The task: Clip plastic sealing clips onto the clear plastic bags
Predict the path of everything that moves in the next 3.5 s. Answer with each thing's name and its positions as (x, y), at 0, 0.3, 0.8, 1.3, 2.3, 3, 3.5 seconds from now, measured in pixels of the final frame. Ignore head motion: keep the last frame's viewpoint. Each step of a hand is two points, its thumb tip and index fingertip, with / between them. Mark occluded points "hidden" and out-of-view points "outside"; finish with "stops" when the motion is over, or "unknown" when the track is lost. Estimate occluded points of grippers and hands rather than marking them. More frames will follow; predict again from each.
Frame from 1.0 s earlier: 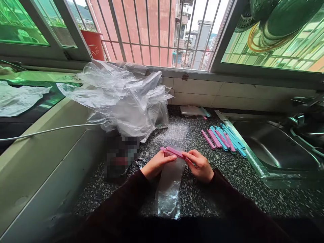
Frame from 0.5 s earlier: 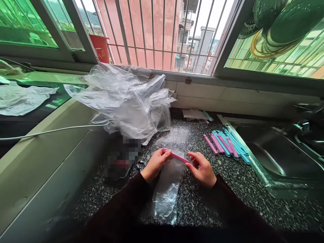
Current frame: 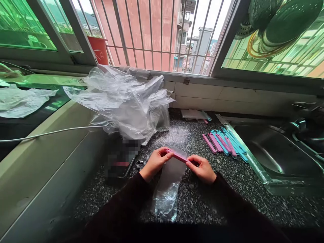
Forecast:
folded clear plastic bag: (169, 187) (170, 186) (172, 182) (181, 165) (167, 181) (183, 134) (191, 114)
pink sealing clip: (178, 157) (179, 157) (179, 153) (191, 142) (176, 153) (196, 126) hidden
left hand: (175, 152)/(173, 154) (176, 154)/(172, 157) (176, 154)/(175, 157) (184, 173)/(186, 173) (175, 153)/(175, 155) (180, 138)/(180, 137) (185, 124)/(182, 118)
right hand: (186, 162)/(186, 164) (187, 162)/(187, 164) (189, 158)/(190, 161) (201, 149)/(201, 153) (186, 161)/(185, 159) (201, 131)/(202, 132) (202, 115)/(206, 117)

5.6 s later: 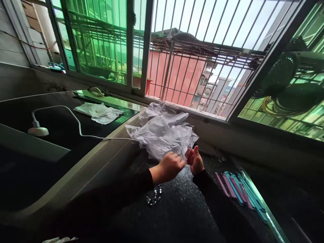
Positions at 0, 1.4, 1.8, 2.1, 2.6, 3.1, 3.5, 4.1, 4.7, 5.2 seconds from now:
clear plastic bag: (182, 150) (195, 204) (195, 204) (194, 203) (199, 198) (194, 209) (191, 211) (190, 211) (198, 203) (201, 187)
crumpled clear plastic bag: (165, 140) (160, 138) (156, 108) (154, 124) (154, 124) (154, 124) (154, 124) (154, 124) hidden hidden
left hand: (179, 165)/(179, 167) (162, 148)/(160, 148) (167, 105)/(164, 103) (191, 178)/(190, 176) (190, 242)/(198, 222) outside/(183, 220) (169, 241)/(177, 225) (210, 176)/(206, 172) (209, 163)/(207, 164) (204, 156)/(203, 153)
right hand: (195, 146)/(184, 152) (214, 184)/(213, 185) (220, 188)/(219, 184) (216, 191)/(213, 186) (237, 193)/(235, 193) (227, 187)/(225, 188) (218, 185)/(219, 192) (230, 206)/(229, 202) (237, 188)/(233, 187) (220, 168)/(219, 169)

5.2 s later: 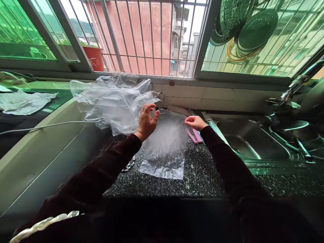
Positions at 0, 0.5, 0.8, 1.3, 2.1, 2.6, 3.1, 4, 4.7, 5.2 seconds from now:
clear plastic bag: (166, 143) (170, 141) (167, 147) (168, 155) (168, 156) (169, 154) (163, 147) (161, 160) (163, 157) (162, 156)
left hand: (161, 115)/(160, 114) (169, 144)/(170, 135) (159, 129)/(159, 129) (150, 162)/(153, 161) (157, 143)/(160, 140) (155, 138)/(156, 140) (142, 154)/(143, 156) (146, 161)/(142, 166) (157, 168)/(158, 161) (159, 167)/(160, 159)
right hand: (185, 123)/(185, 124) (184, 121)/(184, 122) (184, 131)/(184, 132) (187, 166)/(183, 166) (186, 143)/(187, 144) (183, 142)/(183, 141) (183, 148)/(183, 151) (179, 157)/(181, 164) (177, 154)/(183, 159) (178, 156)/(179, 159)

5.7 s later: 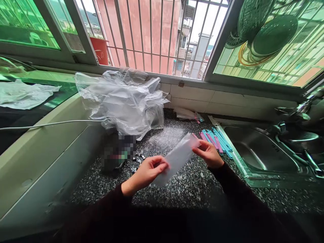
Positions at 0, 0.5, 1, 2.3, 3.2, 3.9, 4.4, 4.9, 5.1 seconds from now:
clear plastic bag: (176, 159) (162, 178) (164, 178) (164, 163) (162, 176) (164, 181) (172, 177) (165, 183) (164, 178)
left hand: (169, 166)/(168, 170) (172, 152)/(169, 157) (175, 161)/(169, 169) (164, 144)/(165, 147) (168, 148)/(167, 154) (174, 160)/(171, 167) (175, 176)/(167, 182) (173, 157)/(170, 161) (171, 153)/(169, 157)
right hand: (192, 149)/(192, 148) (177, 150)/(173, 151) (174, 150)/(176, 154) (165, 166)/(168, 168) (174, 153)/(172, 152) (176, 153)/(176, 153) (182, 147)/(184, 152) (175, 153)/(175, 154) (176, 151)/(179, 154)

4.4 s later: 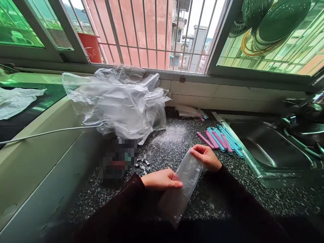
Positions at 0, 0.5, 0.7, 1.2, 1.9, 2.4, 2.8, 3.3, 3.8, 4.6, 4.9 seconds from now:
clear plastic bag: (182, 186) (174, 192) (172, 187) (171, 180) (170, 186) (169, 184) (168, 174) (168, 173) (167, 170) (165, 171) (165, 172)
pink sealing clip: (205, 140) (205, 140) (205, 140) (205, 140) (205, 140) (205, 140) (205, 139) (205, 140) (184, 143) (175, 149) (175, 149)
left hand: (186, 184)/(176, 191) (181, 162)/(178, 167) (178, 158)/(176, 162) (173, 153)/(174, 154) (176, 156)/(175, 161) (178, 160)/(177, 162) (173, 154)/(172, 156) (174, 157)/(173, 153) (170, 153)/(170, 152) (166, 145)/(164, 150) (165, 145)/(164, 149)
right hand: (190, 151)/(192, 155) (183, 157)/(183, 157) (184, 156)/(186, 158) (181, 159)/(182, 161) (184, 153)/(186, 158) (184, 153)/(185, 157) (206, 143)/(207, 142) (208, 145)/(211, 144) (192, 148)/(192, 148) (183, 156)/(184, 150) (188, 153)/(188, 148)

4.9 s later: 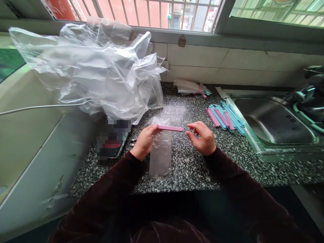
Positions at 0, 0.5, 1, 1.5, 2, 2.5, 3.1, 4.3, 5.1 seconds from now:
clear plastic bag: (161, 151) (163, 154) (163, 158) (163, 157) (164, 157) (164, 157) (164, 156) (162, 154) (160, 153)
pink sealing clip: (171, 128) (169, 131) (169, 133) (170, 133) (170, 133) (170, 133) (170, 132) (184, 129) (184, 130)
left hand: (161, 124)/(159, 129) (155, 119)/(164, 133) (162, 125)/(164, 136) (161, 126)/(162, 135) (161, 127)/(162, 135) (161, 127)/(162, 134) (160, 126)/(162, 134) (156, 122)/(158, 132) (155, 123)/(157, 133)
right hand: (186, 132)/(186, 127) (182, 135)/(180, 133) (182, 136)/(179, 134) (183, 136)/(179, 135) (183, 136)/(180, 135) (184, 136)/(180, 135) (184, 135)/(179, 134) (187, 132)/(187, 126) (186, 133)/(186, 130)

